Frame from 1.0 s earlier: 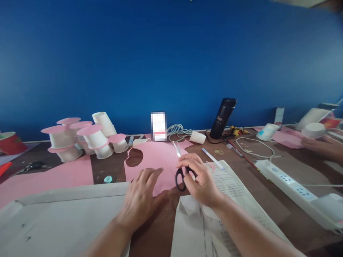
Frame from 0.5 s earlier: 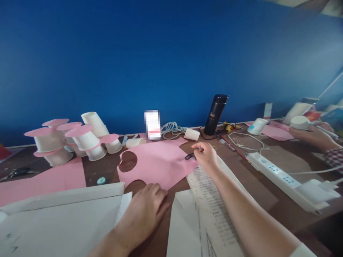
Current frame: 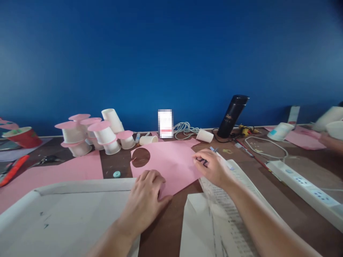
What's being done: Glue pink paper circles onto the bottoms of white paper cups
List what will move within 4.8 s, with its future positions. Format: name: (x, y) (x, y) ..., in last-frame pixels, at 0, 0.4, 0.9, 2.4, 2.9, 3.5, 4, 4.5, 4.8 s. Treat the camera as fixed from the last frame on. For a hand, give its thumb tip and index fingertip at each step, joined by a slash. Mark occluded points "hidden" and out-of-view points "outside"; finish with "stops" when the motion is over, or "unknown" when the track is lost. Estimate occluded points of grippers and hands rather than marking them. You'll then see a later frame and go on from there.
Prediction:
black-handled scissors: (204, 161) (206, 158) (213, 156) stops
pink paper sheet with round cutouts: (167, 164) (167, 164) (167, 164) (175, 183) (185, 182) stops
white paper cup: (148, 140) (148, 140) (148, 140) (148, 140) (154, 136) (167, 141) (161, 165) (165, 171) (164, 169)
left hand: (167, 193)/(165, 184) (166, 190)/(163, 199) (166, 190)/(164, 201) (142, 151)/(144, 150) (145, 140)/(150, 131) (158, 146)/(149, 135) (154, 162)/(147, 152) (167, 167)/(158, 155) (170, 171)/(149, 149)
right hand: (197, 160)/(193, 157) (206, 160)/(203, 155) (216, 161)/(211, 155) (183, 178)/(176, 177) (180, 179)/(174, 181) (181, 176)/(175, 175) (221, 151)/(223, 144) (219, 156)/(222, 151) (222, 157)/(223, 153)

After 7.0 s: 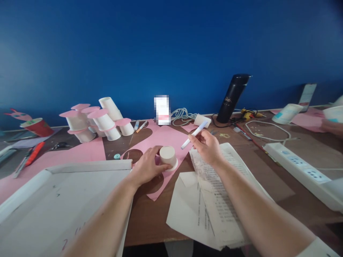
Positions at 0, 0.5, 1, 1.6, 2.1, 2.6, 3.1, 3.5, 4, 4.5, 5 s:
white marker pen: (194, 134) (191, 137) (183, 164) (181, 142) (190, 135) (201, 132) (182, 159) (180, 167) (180, 167) (185, 159) (190, 149)
small lavender pen cap: (204, 124) (204, 127) (164, 151) (163, 152) (170, 151) hidden hidden hidden hidden hidden hidden
left hand: (169, 164)/(164, 149) (162, 152)/(159, 140) (156, 151)/(163, 145) (165, 150)/(168, 151) (167, 154)/(163, 162) (154, 148)/(158, 139) (168, 156)/(168, 147) stops
right hand: (190, 135)/(192, 138) (189, 135)/(189, 139) (178, 165)/(165, 168) (181, 151)/(172, 143) (195, 131)/(191, 133) (198, 131)/(193, 134) (176, 169)/(171, 167) (174, 174)/(168, 171) (174, 174)/(167, 171) (179, 167)/(178, 169) (182, 156)/(185, 160)

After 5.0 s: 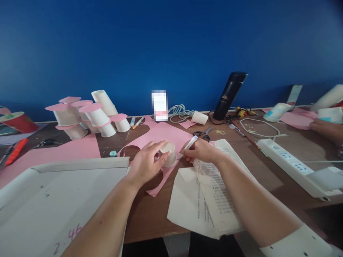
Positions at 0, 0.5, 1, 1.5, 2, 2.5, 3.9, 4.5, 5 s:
white marker pen: (189, 145) (187, 141) (186, 140) (182, 139) (178, 138) (194, 143) (174, 176) (157, 179) (148, 174)
right hand: (182, 152)/(184, 156) (178, 147)/(182, 152) (177, 146)/(181, 151) (173, 144)/(177, 152) (170, 144)/(179, 150) (184, 152)/(180, 152) (167, 176)/(161, 174) (161, 176)/(158, 172) (151, 172)/(147, 167)

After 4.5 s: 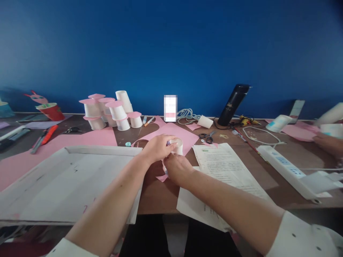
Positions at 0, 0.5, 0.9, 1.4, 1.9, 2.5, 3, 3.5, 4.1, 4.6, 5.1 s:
white paper cup: (177, 147) (177, 148) (176, 150) (175, 148) (173, 150) (172, 151) (172, 150) (174, 150) (175, 148) (175, 147) (144, 123)
white marker pen: (165, 168) (158, 163) (158, 167) (211, 130) (178, 128) (178, 127) (178, 127) (180, 129) (186, 127) (196, 131) (200, 130)
left hand: (176, 143)/(178, 138) (177, 143)/(178, 142) (179, 141)/(178, 144) (178, 147)/(173, 147) (178, 147)/(174, 143) stops
right hand: (169, 166)/(166, 163) (161, 161)/(157, 157) (164, 178)/(158, 170) (202, 131)/(199, 131) (171, 136)/(177, 137) (173, 141)/(178, 136) (172, 137)/(175, 138) (174, 138)/(179, 138) (179, 133)/(185, 134) (196, 127)/(196, 130) (200, 126)/(198, 128)

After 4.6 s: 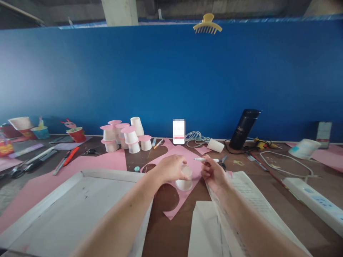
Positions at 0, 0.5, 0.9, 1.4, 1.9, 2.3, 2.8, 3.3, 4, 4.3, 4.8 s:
white paper cup: (184, 178) (152, 150) (139, 154) (122, 158) stops
white marker pen: (206, 160) (211, 159) (210, 159) (205, 160) (198, 163) (195, 163) (199, 161) (198, 162) (194, 166) (193, 167) (191, 167)
small lavender pen cap: hidden hidden hidden (160, 164) (157, 163) (168, 165) (173, 168) stops
left hand: (191, 179)/(186, 165) (153, 147)/(146, 145) unknown
right hand: (206, 156)/(206, 159) (210, 155)/(209, 156) (208, 155)/(206, 157) (200, 159)/(199, 161) (194, 162)/(195, 165) (193, 164)/(191, 162) (201, 160)/(196, 160) (199, 161)/(195, 161) (189, 169)/(189, 166) (188, 169)/(188, 167) (187, 168)/(186, 167)

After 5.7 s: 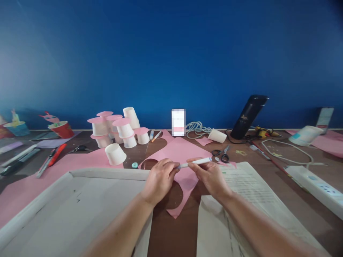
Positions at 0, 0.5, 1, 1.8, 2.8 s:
black-handled scissors: (222, 154) (222, 154) (222, 154) (234, 147) (227, 136)
pink paper sheet with round cutouts: (179, 157) (179, 157) (179, 157) (182, 162) (170, 151)
white marker pen: (195, 163) (233, 147) (233, 153) (232, 159) hidden
small lavender pen cap: (178, 167) (222, 156) (229, 162) (239, 172) hidden
left hand: (177, 168)/(179, 167) (160, 156)/(162, 148) (160, 161)/(162, 156) (159, 160)/(152, 169) (152, 149)/(150, 150)
right hand: (188, 162)/(186, 162) (236, 139)/(226, 146) (235, 151)/(244, 144) (232, 148)/(230, 145) (218, 146)/(219, 133)

